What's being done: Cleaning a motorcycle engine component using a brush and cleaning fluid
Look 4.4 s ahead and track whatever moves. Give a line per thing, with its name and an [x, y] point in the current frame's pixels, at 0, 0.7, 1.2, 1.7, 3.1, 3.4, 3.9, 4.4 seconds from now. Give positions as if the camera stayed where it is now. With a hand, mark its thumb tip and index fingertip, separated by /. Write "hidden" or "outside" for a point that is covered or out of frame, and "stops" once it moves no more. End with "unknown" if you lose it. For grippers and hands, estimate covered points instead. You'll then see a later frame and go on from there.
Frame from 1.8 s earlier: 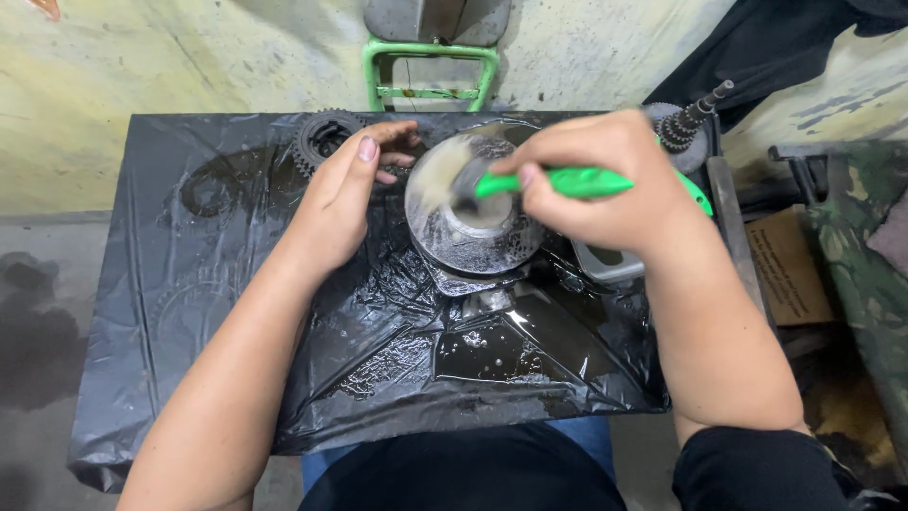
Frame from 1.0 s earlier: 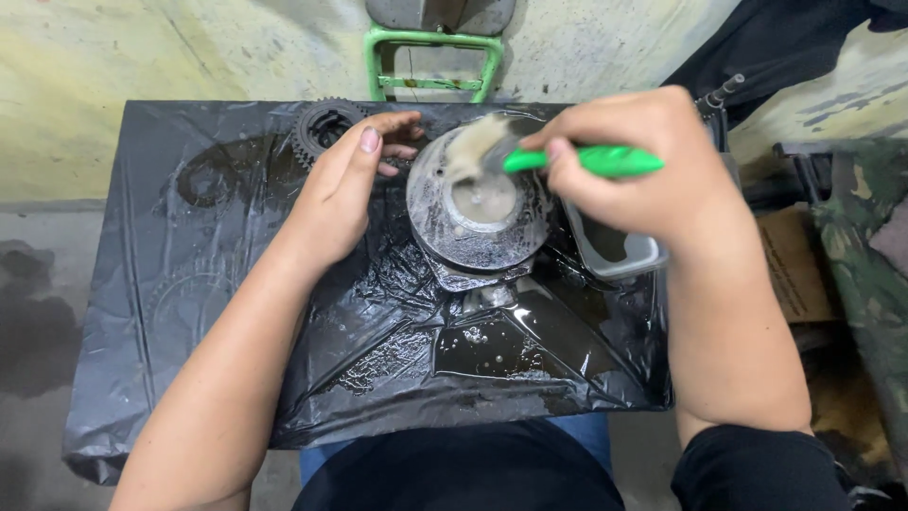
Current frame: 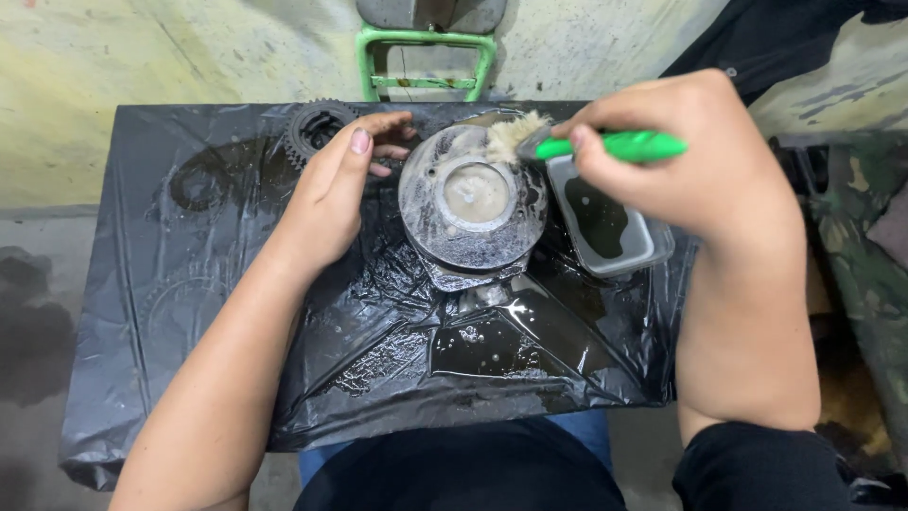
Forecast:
green-handled paintbrush with pale frayed bristles: [573, 146] [542, 147] [521, 155] [511, 160] [599, 179] [563, 157] [553, 171] [599, 217]
right hand: [577, 136]/[566, 139] [543, 144]/[525, 144] [520, 159]/[500, 149] [504, 162]/[493, 150] [606, 181]/[598, 171] [562, 152]/[543, 152] [552, 174]/[536, 165] [597, 211]/[590, 231]

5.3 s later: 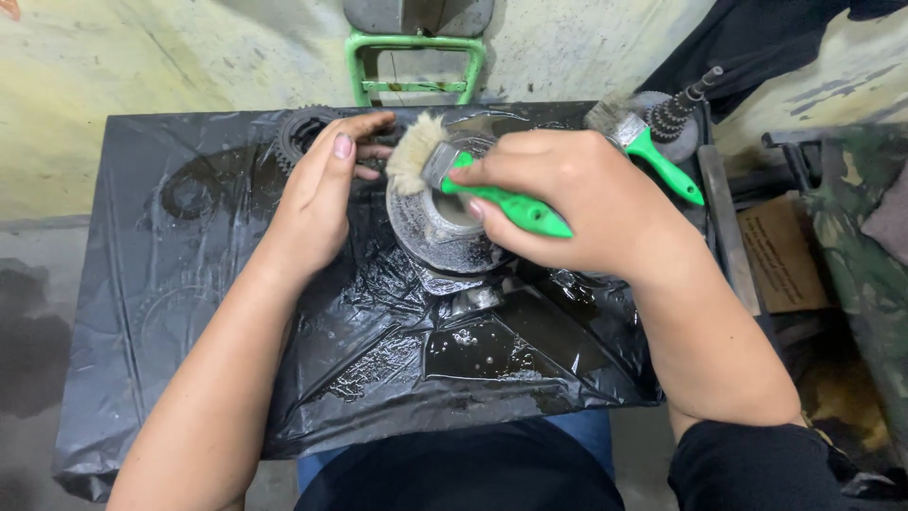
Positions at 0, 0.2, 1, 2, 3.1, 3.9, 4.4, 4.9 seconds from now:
green-handled paintbrush with pale frayed bristles: [471, 179] [481, 223] [560, 159] [619, 141] [704, 82] [708, 57] [701, 71] [698, 73]
left hand: [344, 139]/[389, 119] [348, 140]/[392, 120] [353, 142]/[395, 123] [363, 145]/[401, 126] stops
right hand: [475, 207]/[453, 184] [486, 233]/[459, 228] [561, 167]/[544, 153] [613, 121]/[628, 149] [737, 17]/[708, 58] outside/[735, 27] outside/[706, 52] outside/[696, 59]

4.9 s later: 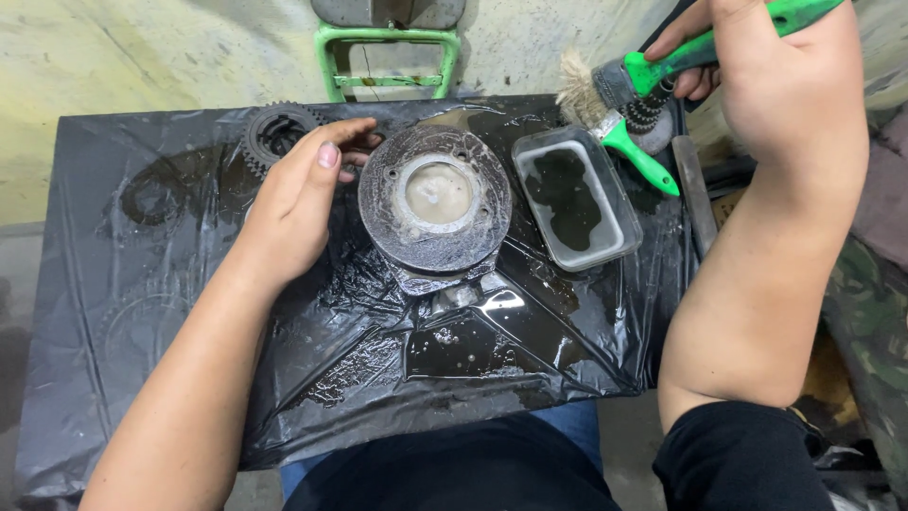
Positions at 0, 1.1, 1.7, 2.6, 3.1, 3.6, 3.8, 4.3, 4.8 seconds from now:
green-handled paintbrush with pale frayed bristles: [667, 64] [557, 148] [548, 133] [539, 131] [535, 169] [533, 126] [485, 129] [460, 153] [474, 150]
right hand: outside/[665, 50] [562, 106]/[566, 133] [549, 90]/[550, 121] [543, 94]/[539, 121] [533, 134]/[543, 161] [540, 79]/[537, 111] [492, 86]/[485, 112] [462, 106]/[487, 162] [479, 92]/[524, 166]

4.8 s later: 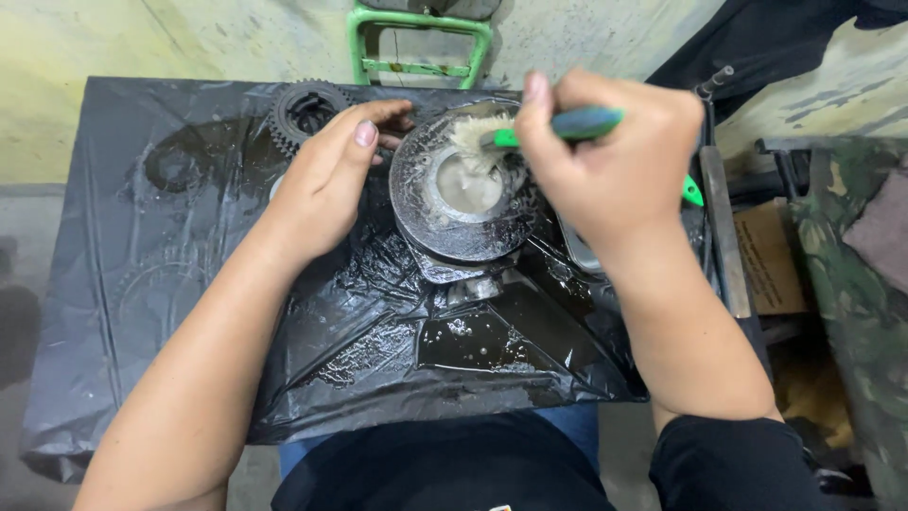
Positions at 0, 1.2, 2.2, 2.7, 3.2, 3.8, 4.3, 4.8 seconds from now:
green-handled paintbrush with pale frayed bristles: [519, 136] [499, 185] [526, 140] [509, 152] [585, 129] [514, 122] [562, 116] [558, 114]
left hand: [369, 127]/[407, 107] [369, 127]/[407, 106] [369, 126]/[407, 106] [371, 127]/[408, 107] [369, 124]/[407, 106] [346, 110]/[376, 71] stops
right hand: [531, 76]/[568, 156] [494, 178]/[504, 189] [532, 85]/[593, 158] [524, 90]/[513, 138] [619, 49]/[650, 139] [541, 75]/[542, 137] [605, 27]/[569, 94] [585, 29]/[561, 98]

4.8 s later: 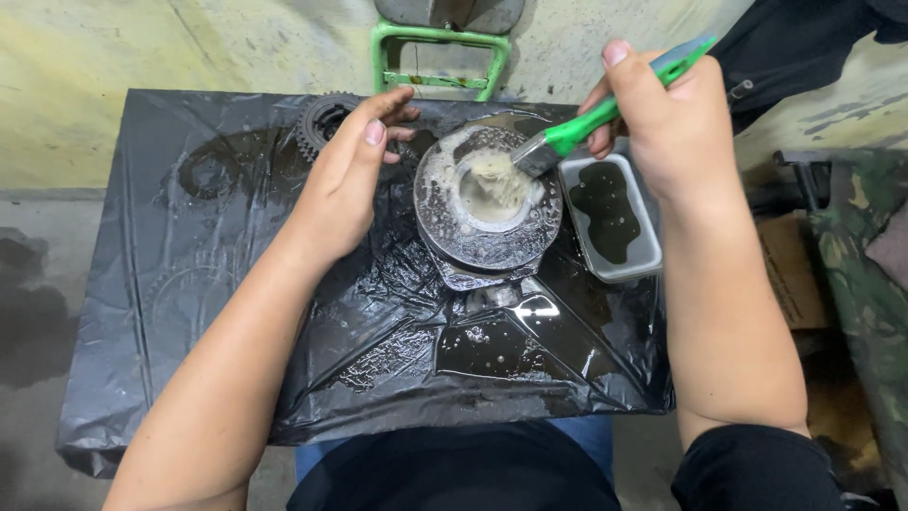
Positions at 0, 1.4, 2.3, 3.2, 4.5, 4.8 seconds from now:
green-handled paintbrush with pale frayed bristles: [580, 128] [536, 164] [623, 175] [556, 230] [587, 244] [619, 245]
right hand: [608, 48]/[583, 113] [555, 117]/[539, 147] [632, 117]/[635, 165] [585, 274]/[550, 239] [632, 294]/[577, 258] [659, 289]/[610, 256]

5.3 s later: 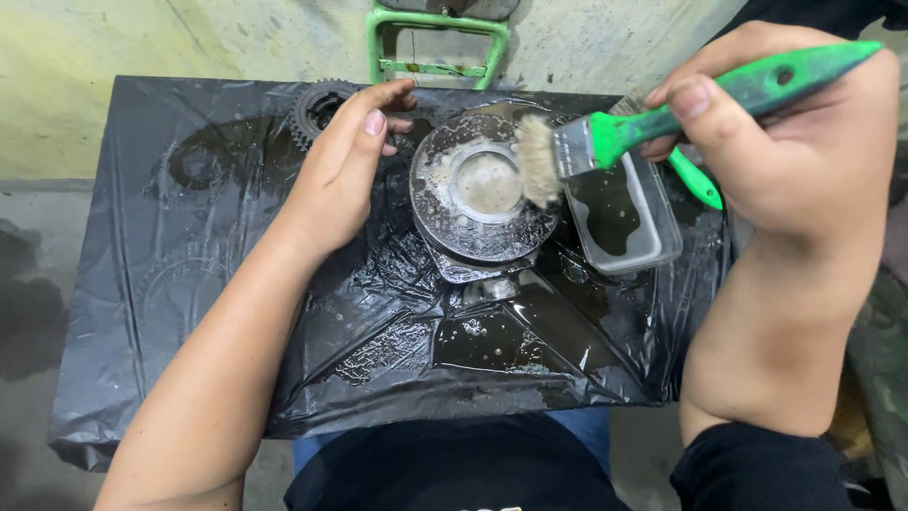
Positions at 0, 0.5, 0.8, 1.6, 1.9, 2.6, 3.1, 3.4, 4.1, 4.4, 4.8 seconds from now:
green-handled paintbrush with pale frayed bristles: [641, 128] [617, 130] [613, 128] [609, 109] [608, 111] [604, 114] [607, 137] [545, 114] [519, 153] [559, 163] [619, 155]
right hand: [668, 77]/[662, 99] [629, 76]/[621, 108] [624, 73]/[616, 107] [635, 57]/[618, 103] [629, 66]/[619, 109] [627, 73]/[625, 110] [623, 73]/[608, 119] [554, 91]/[550, 111] [536, 147]/[524, 152] [573, 127]/[566, 150] [629, 105]/[621, 144]

